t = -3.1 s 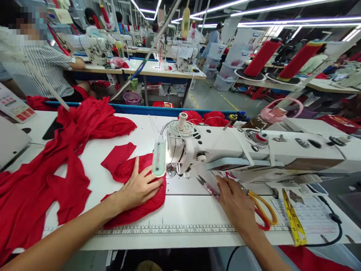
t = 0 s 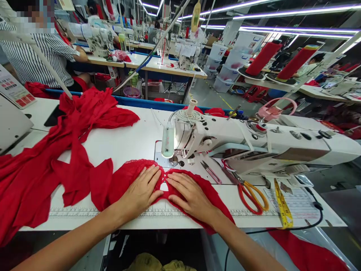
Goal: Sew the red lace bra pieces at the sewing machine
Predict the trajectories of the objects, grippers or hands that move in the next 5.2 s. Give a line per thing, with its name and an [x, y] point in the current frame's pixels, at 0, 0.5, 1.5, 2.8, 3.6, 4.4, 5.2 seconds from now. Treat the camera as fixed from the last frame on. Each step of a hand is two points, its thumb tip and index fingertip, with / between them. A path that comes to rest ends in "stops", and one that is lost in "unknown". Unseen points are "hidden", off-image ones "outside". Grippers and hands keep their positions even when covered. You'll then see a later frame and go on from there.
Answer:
right hand: [171, 194]/[167, 180] [169, 202]/[166, 177] [169, 188]/[167, 178] [170, 187]/[165, 177] [173, 191]/[169, 178] [172, 192]/[170, 173] [172, 192]/[168, 173]

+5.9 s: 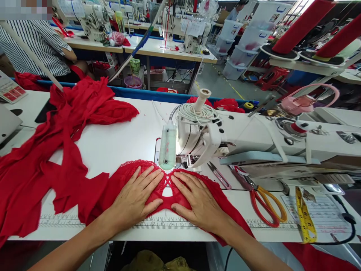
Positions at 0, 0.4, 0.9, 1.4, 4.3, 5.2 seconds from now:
red lace bra: [168, 193] [167, 193] [168, 193] [167, 195] outside [123, 189]
left hand: [161, 198]/[165, 174] [160, 197]/[164, 174] [160, 197]/[163, 175] [159, 199]/[163, 176] [80, 233]/[80, 220] [131, 196]/[138, 185]
right hand: [173, 204]/[171, 177] [173, 205]/[171, 177] [173, 205]/[170, 177] [173, 206]/[170, 179] [177, 266]/[146, 245] [160, 232]/[154, 241]

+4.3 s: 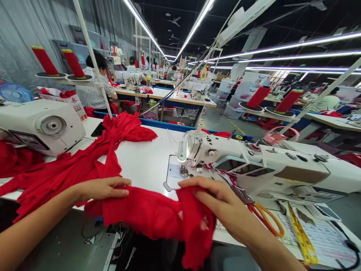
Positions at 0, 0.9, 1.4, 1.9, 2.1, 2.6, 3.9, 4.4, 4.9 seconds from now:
red lace bra: [158, 211] [149, 182] [163, 176] [172, 177] [174, 181] [173, 183] [173, 186] [175, 185] [174, 189]
left hand: [129, 195]/[126, 191] [155, 186]/[157, 184] [176, 181]/[174, 173] [182, 170]/[180, 166] [178, 175]/[179, 173] [171, 183]/[177, 183] [175, 179]/[182, 176] unknown
right hand: [190, 189]/[175, 186] [174, 217]/[169, 223] [183, 202]/[178, 207] [188, 192]/[178, 192] [187, 196]/[177, 193] [186, 196]/[177, 192] [183, 184]/[181, 178] [183, 179]/[181, 170] [183, 185]/[180, 176]

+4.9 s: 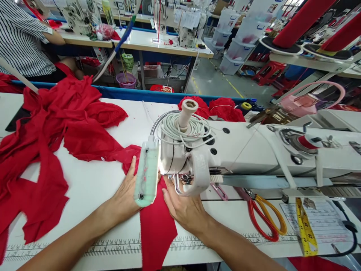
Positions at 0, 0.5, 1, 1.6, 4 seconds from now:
red lace bra: [150, 205] [152, 206] [152, 200] [148, 192] hidden
right hand: [164, 194]/[160, 180] [161, 199]/[160, 184] stops

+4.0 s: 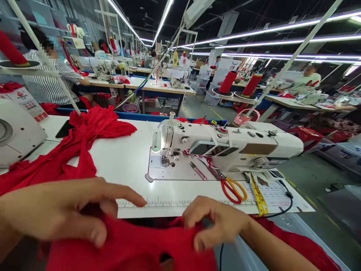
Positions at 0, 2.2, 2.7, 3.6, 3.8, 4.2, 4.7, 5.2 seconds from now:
red lace bra: [144, 245] [166, 175] [165, 181] stops
right hand: [194, 245]/[197, 240] [214, 187]/[209, 185] [176, 182]/[169, 178] [169, 188]/[165, 178] [172, 191]/[165, 178] [174, 193]/[165, 177] stops

